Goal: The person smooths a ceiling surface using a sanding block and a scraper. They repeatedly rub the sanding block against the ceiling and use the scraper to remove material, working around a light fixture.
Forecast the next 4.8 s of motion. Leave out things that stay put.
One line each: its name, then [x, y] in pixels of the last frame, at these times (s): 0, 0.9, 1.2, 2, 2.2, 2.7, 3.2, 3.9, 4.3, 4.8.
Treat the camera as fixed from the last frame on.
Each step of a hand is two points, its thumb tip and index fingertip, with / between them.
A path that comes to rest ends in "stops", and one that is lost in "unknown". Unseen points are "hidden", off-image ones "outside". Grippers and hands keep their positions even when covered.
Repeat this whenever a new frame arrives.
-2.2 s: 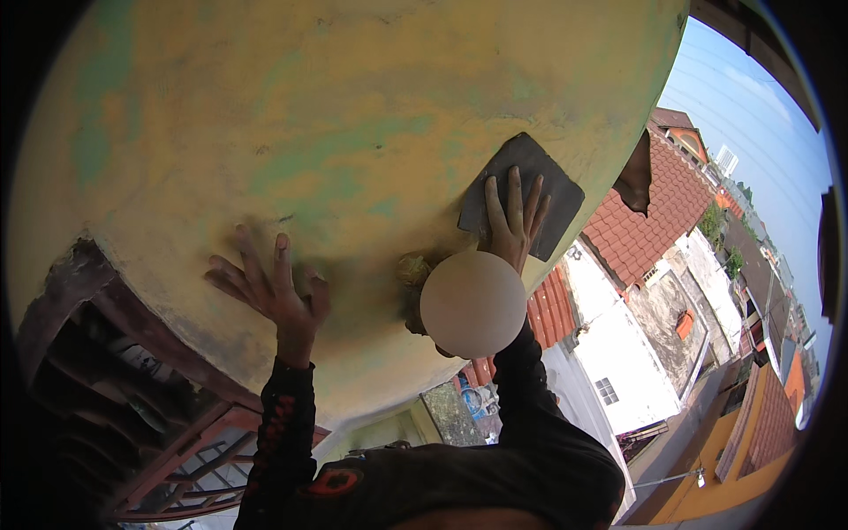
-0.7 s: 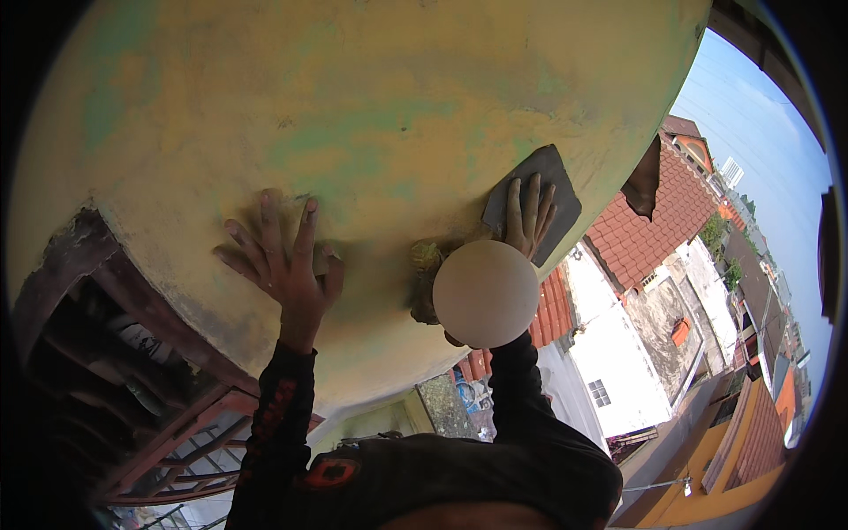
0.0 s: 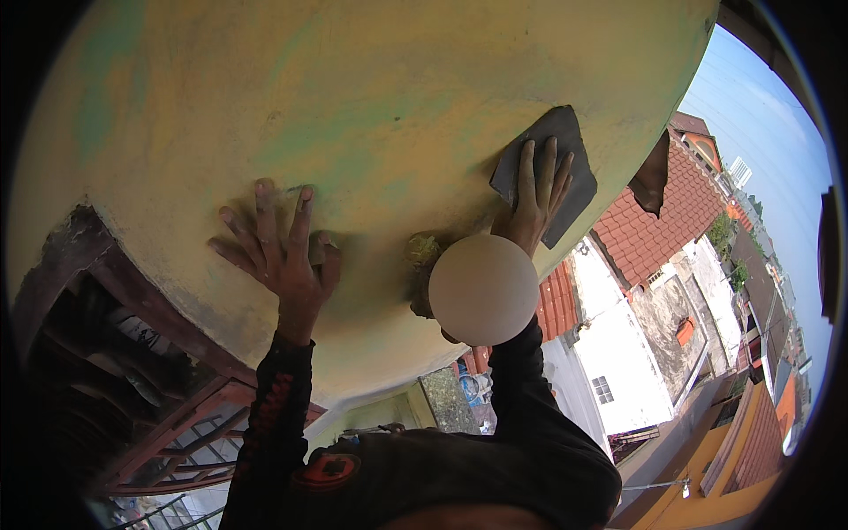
dark gray sandpaper sheet: [546, 175] hidden hidden hidden hidden hidden hidden [522, 174] [534, 210] [539, 194]
left hand: [315, 236]/[307, 188] [367, 216]/[345, 170] [360, 211]/[336, 165] [366, 209]/[342, 163] [371, 213]/[350, 171] [371, 206]/[345, 167] [370, 210]/[346, 169] [328, 221]/[308, 178] [327, 224]/[302, 180] [322, 228]/[293, 184]

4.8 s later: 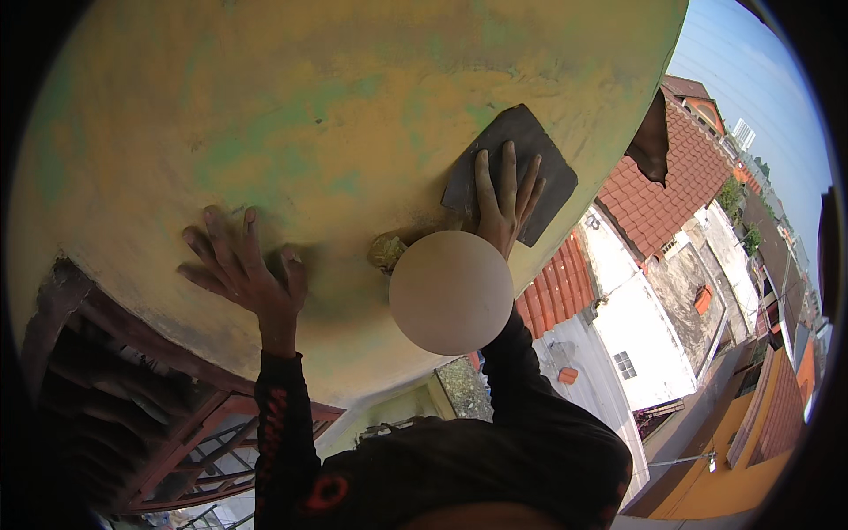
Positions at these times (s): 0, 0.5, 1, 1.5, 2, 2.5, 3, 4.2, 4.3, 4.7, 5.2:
dark gray sandpaper sheet: [513, 174] [586, 259] [577, 295] [582, 258] [520, 214] [512, 155] [514, 167] [515, 188] [514, 176] [516, 139] [515, 166]
left hand: [281, 243]/[244, 204] [288, 263]/[260, 219] [429, 129]/[484, 65] [406, 67]/outside [315, 171]/[351, 101] [269, 252]/[249, 201] [268, 249]/[242, 200] [268, 248]/[249, 200] unknown
right hand: [460, 187]/[473, 153] [569, 270]/[590, 245] [558, 307]/[578, 285] [559, 280]/[582, 255] [484, 230]/[492, 197] [467, 169]/[470, 125] [468, 177]/[474, 136] [468, 179]/[477, 135] [467, 177]/[477, 133] [462, 170]/[472, 125] [464, 175]/[472, 132]

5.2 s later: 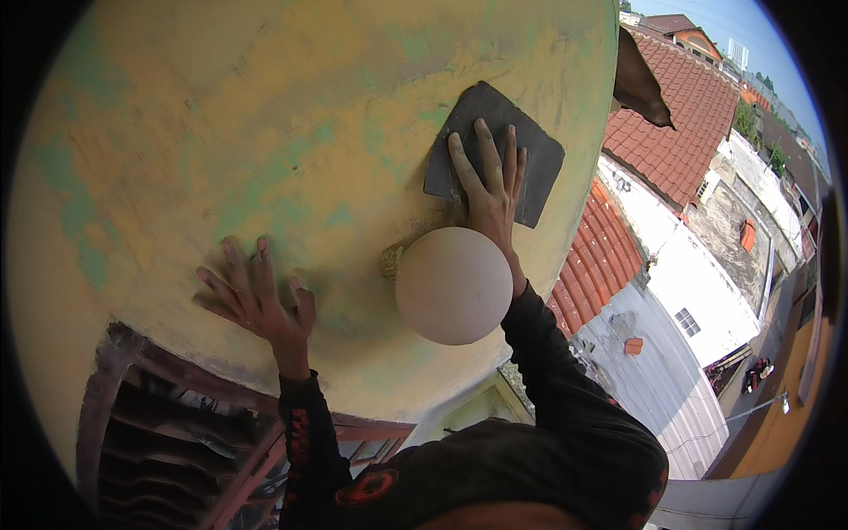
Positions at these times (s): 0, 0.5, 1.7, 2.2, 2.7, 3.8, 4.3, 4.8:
dark gray sandpaper sheet: [494, 155] [497, 159] [509, 175] [521, 159] [515, 193] [591, 288] [578, 333] [561, 306]
left hand: [286, 278]/[262, 241] [286, 277]/[262, 239] [285, 279]/[260, 241] [289, 275]/[257, 238] [286, 277]/[251, 241] [298, 300]/[289, 255] [388, 207]/[441, 181] [390, 233]/[416, 218]
right hand: [452, 176]/[443, 137] [459, 180]/[446, 135] [468, 189]/[464, 150] [488, 184]/[485, 144] [489, 198]/[486, 157] [579, 300]/[591, 279] [568, 336]/[580, 316] [542, 324]/[554, 300]

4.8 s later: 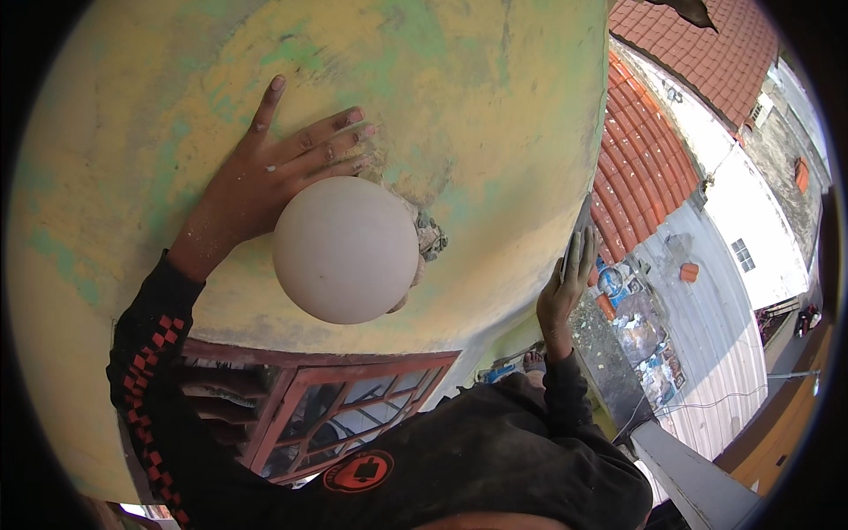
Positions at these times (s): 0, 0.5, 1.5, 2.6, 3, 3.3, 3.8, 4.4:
dark gray sandpaper sheet: [580, 238] [481, 182] [482, 175] [492, 127] [468, 126] [462, 129] [509, 170] [506, 167]
left hand: [320, 180]/[347, 156] [246, 289]/[206, 261] [252, 278]/[206, 255] [252, 269]/[207, 250] [257, 262]/[206, 251] [250, 263]/[204, 255] [251, 257]/[210, 247] [251, 252]/[213, 241]
right hand: [559, 258]/[570, 230] [442, 211]/[421, 186] [436, 206]/[411, 186] [454, 180]/[409, 183] [440, 189]/[400, 187] [437, 190]/[399, 196] [472, 200]/[440, 193] [477, 201]/[439, 185]

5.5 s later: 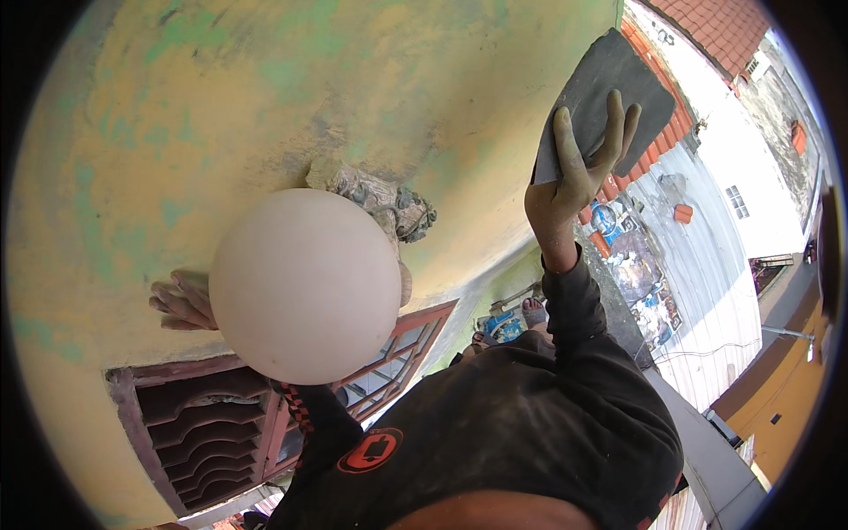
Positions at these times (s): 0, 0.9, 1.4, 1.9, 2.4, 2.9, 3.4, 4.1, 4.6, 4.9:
dark gray sandpaper sheet: [603, 109] [507, 155] [506, 146] [507, 133] [506, 145] [498, 114] outside outside outside [655, 139]
left hand: [214, 269]/[170, 265] [207, 278]/[164, 276] [202, 274]/[165, 273] [208, 279]/[170, 278] [209, 269]/[166, 271] [221, 287]/[174, 273] [226, 282]/[188, 263] [232, 282]/[201, 257] [236, 276]/[202, 250] [226, 287]/[186, 261]
right hand: [526, 139]/[529, 116] [468, 189]/[433, 177] [467, 182]/[432, 171] [465, 177]/[435, 161] [463, 174]/[432, 156] [449, 157]/[400, 140] [424, 52]/[320, 43] [384, 8]/[257, 6] [390, 7]/outside [622, 138]/[639, 98]

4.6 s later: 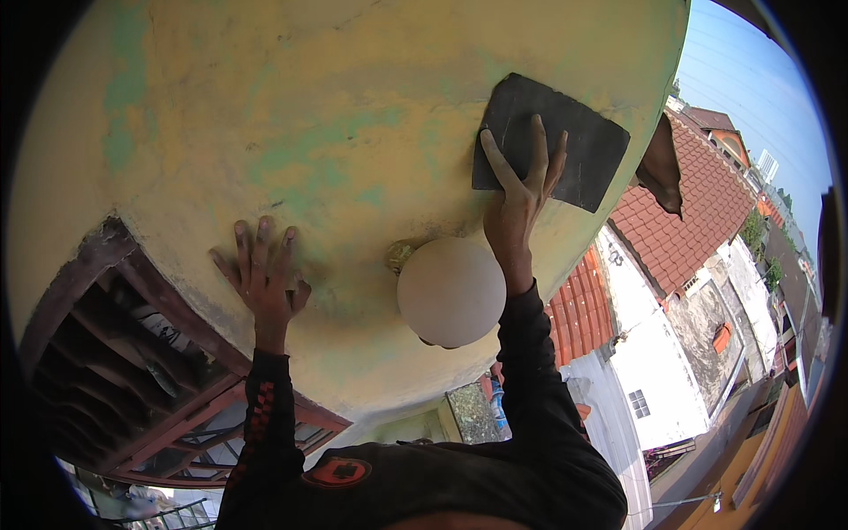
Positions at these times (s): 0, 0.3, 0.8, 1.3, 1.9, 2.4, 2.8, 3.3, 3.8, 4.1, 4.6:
dark gray sandpaper sheet: [550, 142] [588, 306] [526, 366] [526, 351] [601, 260] [587, 142] [574, 179] [568, 172] [581, 170] [561, 119] [550, 92]
left hand: [298, 271]/[288, 231] [312, 269]/[316, 228] [441, 175]/[497, 120] [493, 156]/[529, 104] [490, 43]/outside outside outside outside outside outside outside
right hand: [513, 196]/[484, 150] [570, 303]/[586, 284] [529, 372]/[541, 360] [530, 359]/[541, 348] [605, 289]/[615, 271] [552, 172]/[557, 119] [542, 181]/[552, 134] [538, 154]/[556, 116] [536, 147]/[564, 115] [520, 122]/[530, 71] [516, 119]/[503, 63]

